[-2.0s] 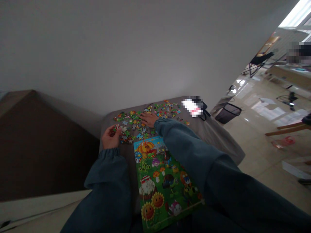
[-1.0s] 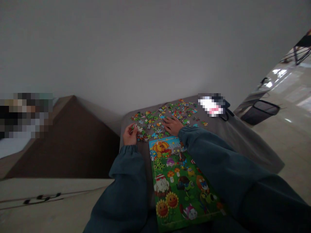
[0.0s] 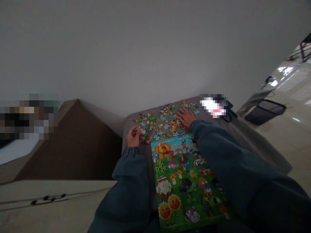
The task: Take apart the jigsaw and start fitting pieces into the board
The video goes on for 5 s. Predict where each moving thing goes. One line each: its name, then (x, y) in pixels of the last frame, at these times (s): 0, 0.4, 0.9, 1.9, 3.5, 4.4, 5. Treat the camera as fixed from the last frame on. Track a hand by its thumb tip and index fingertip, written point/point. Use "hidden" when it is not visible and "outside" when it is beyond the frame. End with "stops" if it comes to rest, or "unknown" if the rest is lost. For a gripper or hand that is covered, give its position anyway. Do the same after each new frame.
small stack of jigsaw pieces: (137, 130) (137, 130) (136, 130) (138, 128) (151, 130) (145, 128) (145, 128)
left hand: (140, 130)/(138, 127) (141, 129)/(139, 127) (140, 129)/(137, 125) (141, 128)/(139, 125) (157, 131)/(152, 130) (149, 129)/(145, 125) (150, 129)/(146, 126)
right hand: (179, 117)/(177, 112) (178, 120)/(176, 114) (178, 121)/(175, 114) (181, 120)/(184, 111) (197, 112)/(198, 110) (188, 134)/(185, 132) (178, 141)/(174, 131)

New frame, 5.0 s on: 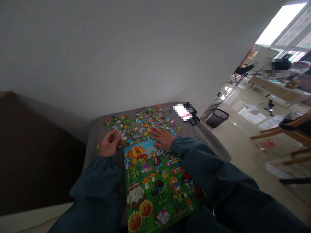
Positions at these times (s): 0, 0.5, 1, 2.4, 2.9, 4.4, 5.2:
small stack of jigsaw pieces: (117, 133) (116, 134) (117, 133) (119, 134) (119, 134) (97, 136) (96, 134)
left hand: (122, 134)/(118, 131) (121, 134)/(118, 131) (122, 134)/(119, 131) (122, 135)/(121, 131) (124, 135)/(121, 132) (99, 132)/(97, 133) (96, 131)/(92, 130)
right hand: (153, 145)/(149, 136) (159, 135)/(158, 125) (164, 128)/(163, 120) (162, 139)/(163, 128) (162, 138)/(162, 127) (164, 134)/(165, 126) (164, 134)/(166, 125)

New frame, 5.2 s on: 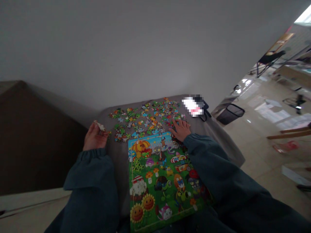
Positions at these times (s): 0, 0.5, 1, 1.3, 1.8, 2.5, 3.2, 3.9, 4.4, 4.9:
small stack of jigsaw pieces: (100, 126) (117, 127) (134, 133) (137, 134) (155, 146) (140, 136) (141, 134) (147, 137) (148, 138) (149, 140)
single jigsaw piece: hidden (150, 115) (149, 114) (156, 122) (161, 133) (164, 137) (164, 133) (151, 135) hidden hidden
left hand: (100, 123)/(96, 122) (117, 124)/(113, 121) (137, 134)/(138, 130) (139, 136)/(141, 132) (155, 148)/(159, 146) (143, 139)/(144, 134) (144, 136)/(142, 130) (150, 140)/(148, 134) (151, 141)/(148, 136) (152, 143)/(150, 136)
right hand: (169, 129)/(172, 120) (149, 117)/(150, 116) (148, 116)/(149, 114) (154, 122)/(155, 122) (160, 136)/(159, 135) (164, 139)/(163, 139) (161, 135)/(161, 136) (152, 140)/(150, 135) (152, 141)/(149, 137) (152, 143)/(149, 138)

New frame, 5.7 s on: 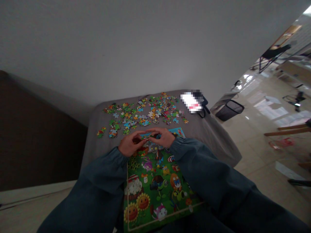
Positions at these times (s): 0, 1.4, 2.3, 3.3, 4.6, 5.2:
small stack of jigsaw pieces: (145, 137) (131, 130) stops
left hand: (147, 141)/(147, 133) (135, 133)/(134, 126) stops
right hand: (148, 139)/(145, 132) (150, 169)/(143, 154) (149, 168)/(142, 155) (166, 122)/(163, 115) (154, 118)/(152, 113) (148, 108)/(147, 109)

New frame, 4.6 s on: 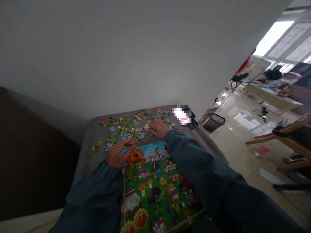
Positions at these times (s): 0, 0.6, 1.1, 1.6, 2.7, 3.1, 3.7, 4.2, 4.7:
small stack of jigsaw pieces: (132, 142) (132, 142) (131, 142) (132, 141) (132, 140) (132, 141) (132, 141) (133, 140) (107, 135)
left hand: (135, 145)/(134, 139) (134, 145)/(134, 139) (134, 144)/(134, 139) (134, 144)/(134, 139) (134, 144)/(133, 140) (133, 144)/(132, 140) (133, 145)/(132, 140) (133, 144)/(131, 140) (108, 138)/(104, 133)
right hand: (150, 130)/(148, 126) (145, 121)/(144, 122) (161, 121)/(157, 119) (160, 130)/(159, 125) (156, 141)/(154, 139) stops

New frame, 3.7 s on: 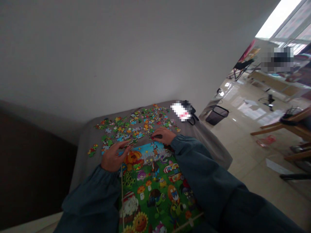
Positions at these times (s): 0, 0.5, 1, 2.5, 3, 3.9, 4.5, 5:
small stack of jigsaw pieces: (128, 143) (129, 142) (101, 139) (91, 141) (89, 140) (89, 142) (90, 140) (92, 140)
left hand: (129, 147)/(128, 142) (129, 146)/(127, 141) (102, 142)/(97, 137) (90, 145)/(88, 139) (89, 145)/(85, 138) (90, 145)/(87, 139) (90, 144)/(87, 138) (92, 144)/(90, 138)
right hand: (153, 140)/(151, 138) (153, 140)/(151, 138) (154, 140)/(152, 140) (130, 155)/(125, 148) (110, 158)/(108, 149) (121, 153)/(122, 153) (113, 155)/(116, 153) (133, 142)/(132, 142)

